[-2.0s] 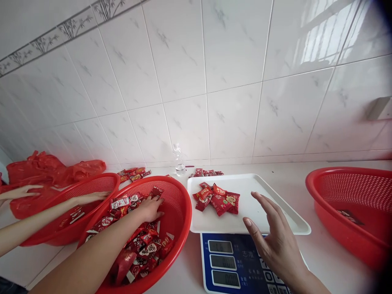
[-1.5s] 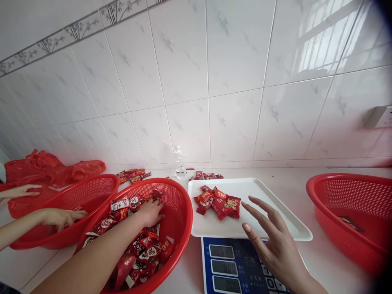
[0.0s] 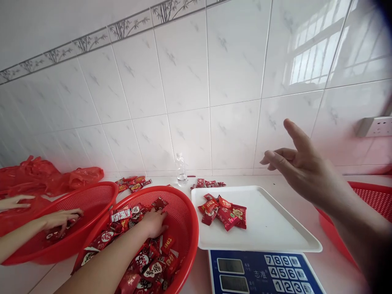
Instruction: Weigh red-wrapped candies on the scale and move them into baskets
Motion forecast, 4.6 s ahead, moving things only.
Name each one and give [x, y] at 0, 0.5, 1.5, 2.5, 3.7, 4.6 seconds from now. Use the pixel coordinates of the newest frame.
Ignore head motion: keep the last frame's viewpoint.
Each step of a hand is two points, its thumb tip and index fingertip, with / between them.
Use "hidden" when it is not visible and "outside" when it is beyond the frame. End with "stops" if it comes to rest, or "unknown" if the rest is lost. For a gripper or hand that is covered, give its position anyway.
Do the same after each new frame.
bunch of red-wrapped candies: [222, 212] [222, 212] [222, 212] [222, 212] [229, 213] [233, 212]
left hand: [166, 227]/[166, 217] [167, 227]/[166, 216] [168, 226]/[167, 215] [172, 219]/[174, 216] [232, 235]/[233, 211] [256, 233]/[246, 207]
right hand: [265, 153]/[282, 123] [254, 212]/[258, 188] [253, 210]/[254, 188] [249, 235]/[240, 226] [270, 242]/[260, 232] [276, 243]/[264, 226]

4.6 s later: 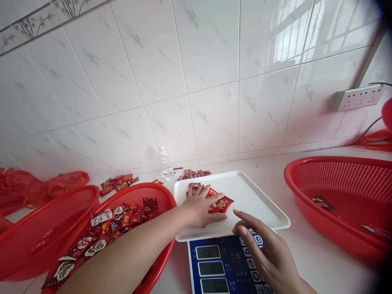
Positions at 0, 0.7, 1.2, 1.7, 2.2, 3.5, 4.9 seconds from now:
bunch of red-wrapped candies: [211, 201] [207, 195] [211, 199] [211, 190] [202, 178] [217, 197] hidden
left hand: [230, 219]/[224, 195] [218, 201]/[211, 185] [225, 210]/[217, 192] [217, 192]/[214, 190] [206, 164]/[203, 168] [213, 176]/[218, 175] [207, 226]/[209, 198]
right hand: [242, 228]/[233, 213] [241, 229]/[232, 213] [240, 229]/[231, 214] [240, 229]/[230, 214] [234, 230]/[227, 212] [225, 176]/[205, 181] [242, 208]/[237, 185]

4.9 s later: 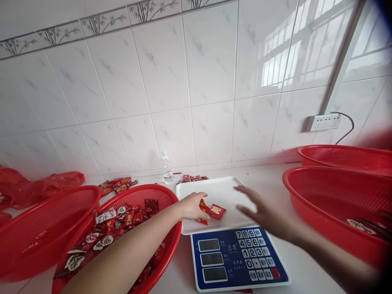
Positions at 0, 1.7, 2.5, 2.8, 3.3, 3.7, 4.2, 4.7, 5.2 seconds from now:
bunch of red-wrapped candies: hidden hidden [154, 206] [157, 198] [200, 205] stops
left hand: [209, 220]/[210, 197] [159, 209]/[158, 202] [163, 207]/[161, 206] [165, 187]/[164, 192] [168, 208]/[164, 204] [163, 227]/[166, 222] [166, 195]/[163, 196] [200, 184]/[199, 184] [173, 193]/[175, 189]
right hand: [240, 204]/[235, 186] [241, 203]/[238, 192] [215, 215]/[211, 210] stops

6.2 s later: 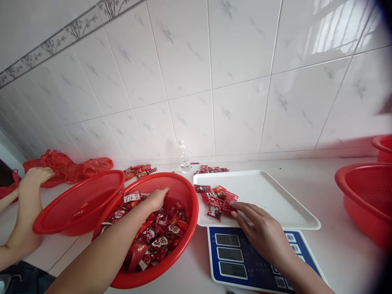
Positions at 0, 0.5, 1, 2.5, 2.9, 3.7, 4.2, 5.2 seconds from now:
bunch of red-wrapped candies: [217, 201] [217, 201] [223, 203] [205, 181] [137, 167] hidden hidden hidden
dark red candy packet: [171, 202] [180, 179] hidden hidden hidden hidden hidden hidden
left hand: [161, 202]/[170, 189] [171, 180]/[176, 168] [225, 213]/[219, 186] [216, 174]/[208, 163] [140, 158]/[132, 155] [158, 170]/[158, 168] [231, 196]/[237, 199] [169, 210]/[168, 202]
right hand: [235, 212]/[230, 206] [233, 213]/[227, 204] [235, 212]/[227, 204] [240, 209]/[236, 196] [239, 209]/[236, 196] [242, 207]/[239, 194] stops

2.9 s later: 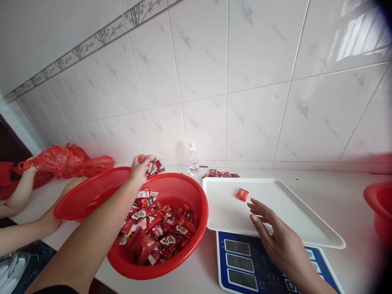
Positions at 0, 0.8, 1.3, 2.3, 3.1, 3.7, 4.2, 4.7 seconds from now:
bunch of red-wrapped candies: hidden hidden hidden hidden [187, 200] [232, 207] stops
left hand: [153, 156]/[145, 153] [169, 170]/[169, 167] [243, 202]/[248, 206] [178, 209]/[176, 202] [189, 208]/[190, 204] [232, 187]/[225, 178] [190, 208]/[188, 200] [192, 229]/[193, 217]

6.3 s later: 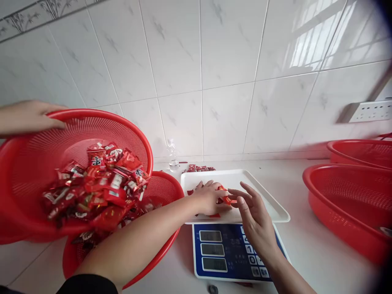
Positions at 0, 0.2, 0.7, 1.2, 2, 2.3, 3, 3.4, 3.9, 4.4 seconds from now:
bunch of red-wrapped candies: [219, 198] [218, 202] [200, 200] [200, 200] [200, 200] [200, 200] [200, 200] [200, 200] [200, 200] [195, 196]
red basket full of candies: [125, 230] [125, 230] [125, 230] [127, 226] [130, 213] [124, 214] stops
red candy packet: hidden hidden hidden hidden hidden hidden hidden hidden [173, 228] [182, 231]
left hand: [232, 208]/[230, 202] [219, 203]/[221, 202] [189, 199]/[198, 186] [171, 259]/[179, 214] [147, 249]/[157, 232] [198, 249]/[209, 247] [189, 235]/[195, 236] [189, 234]/[195, 237] [182, 229]/[197, 244] [186, 231]/[197, 246]
right hand: [239, 198]/[239, 183] [239, 198]/[239, 183] [224, 205]/[222, 192] [219, 209]/[216, 198] [218, 211]/[216, 200] [219, 208]/[214, 201] [168, 202]/[165, 197] unknown

